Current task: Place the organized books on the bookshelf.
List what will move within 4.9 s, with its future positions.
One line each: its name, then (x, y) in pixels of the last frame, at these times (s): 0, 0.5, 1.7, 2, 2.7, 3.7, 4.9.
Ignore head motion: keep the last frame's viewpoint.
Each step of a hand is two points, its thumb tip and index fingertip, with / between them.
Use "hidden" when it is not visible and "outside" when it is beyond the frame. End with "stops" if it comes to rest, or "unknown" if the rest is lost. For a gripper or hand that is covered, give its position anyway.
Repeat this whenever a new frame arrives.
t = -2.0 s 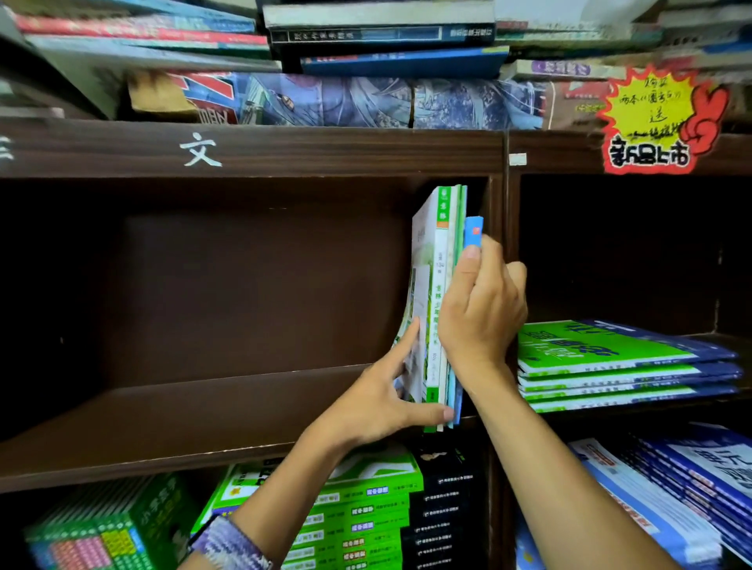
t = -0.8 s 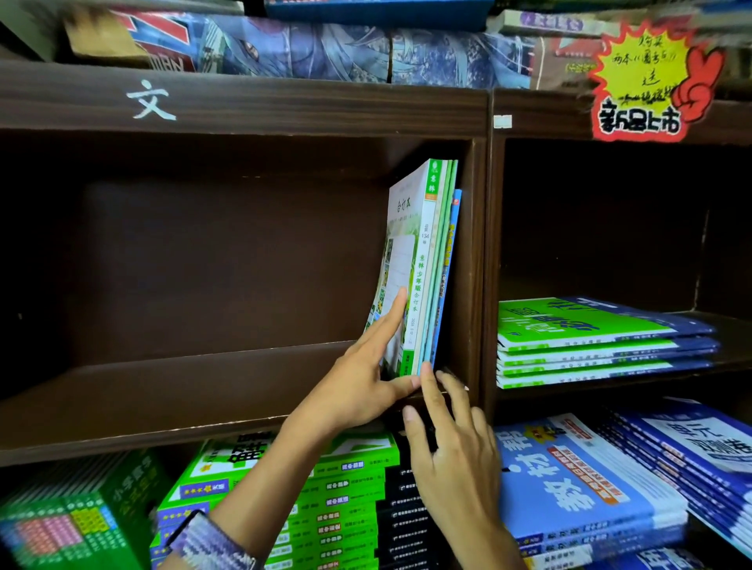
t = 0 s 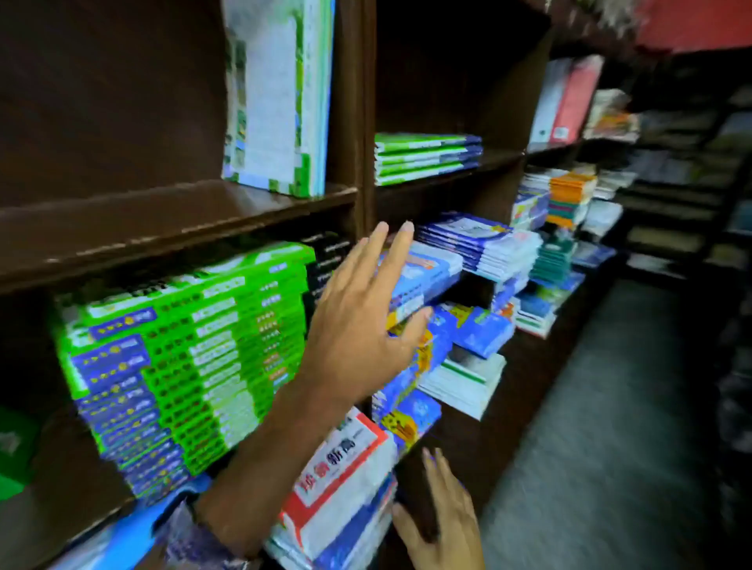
left hand: (426, 309)/(401, 229) outside unknown
right hand: (391, 506)/(439, 444) outside unknown

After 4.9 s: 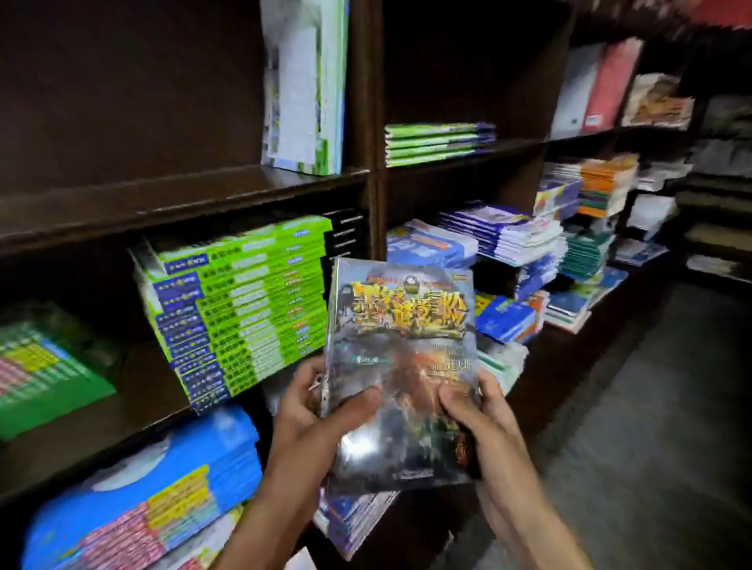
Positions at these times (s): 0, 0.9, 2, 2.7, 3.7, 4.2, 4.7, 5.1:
stack of dark books with yellow titles: (402, 374) (283, 47) (287, 88) (282, 87) hidden hidden hidden hidden
left hand: (387, 408)/(352, 365) (303, 105)/(258, 70) (297, 169)/(263, 111) (290, 167)/(267, 127) unknown
right hand: (434, 396)/(440, 355) (275, 101)/(282, 80) (312, 174)/(310, 174) (355, 324)/(360, 287) unknown

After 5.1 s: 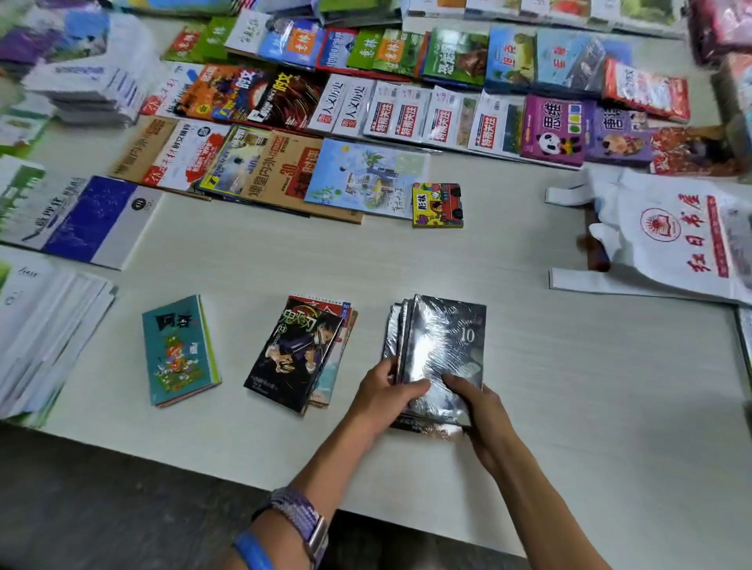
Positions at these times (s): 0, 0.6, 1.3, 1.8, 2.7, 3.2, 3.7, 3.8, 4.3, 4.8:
manga stack with volume 10 on top: (442, 358) (491, 388) (501, 354) (484, 361) outside hidden hidden hidden hidden hidden
manga stack with volume 11 on top: (394, 347) (412, 354) (418, 355) (411, 359) outside hidden hidden hidden hidden hidden
left hand: (429, 382)/(413, 367) (421, 373)/(381, 355) (428, 373)/(411, 368) (420, 360)/(415, 377) outside unknown
right hand: (441, 382)/(436, 374) (492, 410)/(474, 398) (505, 374)/(485, 366) (487, 384)/(466, 376) outside unknown

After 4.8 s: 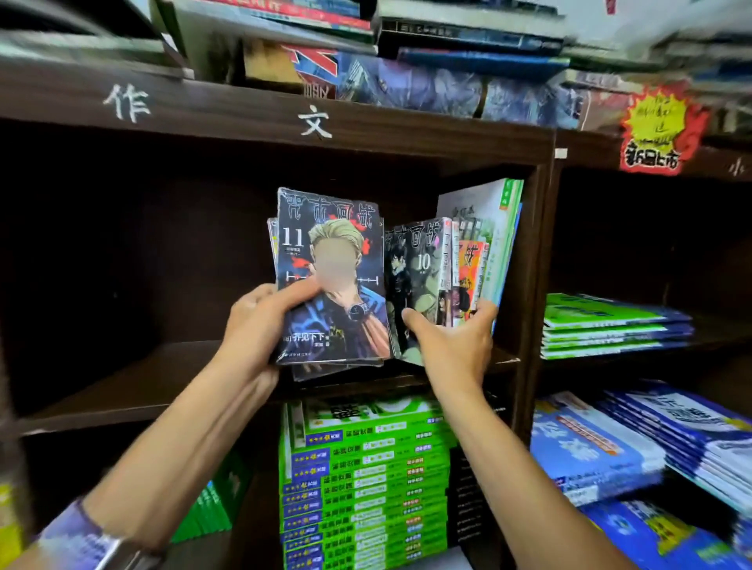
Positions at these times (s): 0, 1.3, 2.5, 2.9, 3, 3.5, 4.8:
manga stack with volume 10 on top: (432, 288) (405, 295) (406, 293) (404, 291) (404, 291) (407, 291) (413, 294)
manga stack with volume 11 on top: (331, 280) (355, 296) (362, 299) (357, 294) (355, 302) (355, 302) (364, 293)
left hand: (326, 287)/(312, 280) (340, 272)/(354, 282) (363, 344)/(340, 276) (377, 292)/(348, 240) (401, 264)/(373, 210) (411, 256)/(424, 228) (371, 341)/(345, 300)
right hand: (404, 309)/(461, 305) (382, 329)/(441, 303) (392, 349)/(397, 323) (392, 352)/(389, 344) (394, 353)/(390, 358) (398, 352)/(393, 361) (391, 356)/(382, 344)

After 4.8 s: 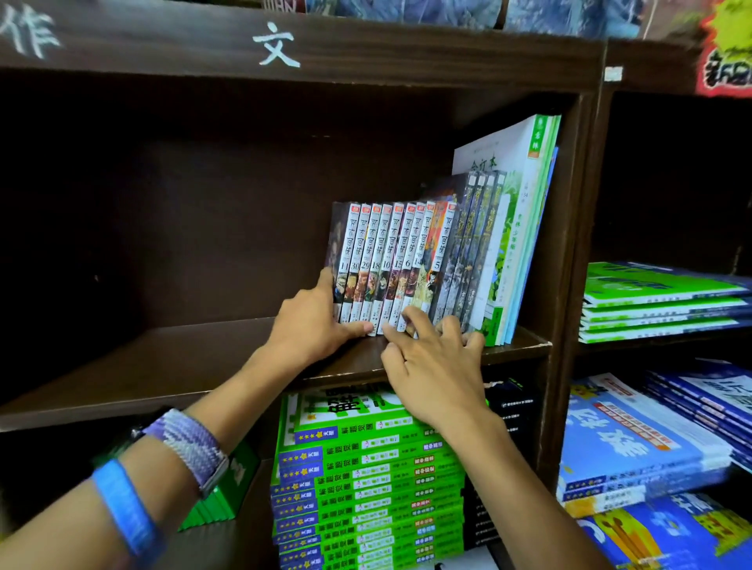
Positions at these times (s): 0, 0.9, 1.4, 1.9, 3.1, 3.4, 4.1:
left hand: (373, 324)/(343, 277) (418, 506)/(421, 419) unknown
right hand: (393, 341)/(386, 326) outside unknown

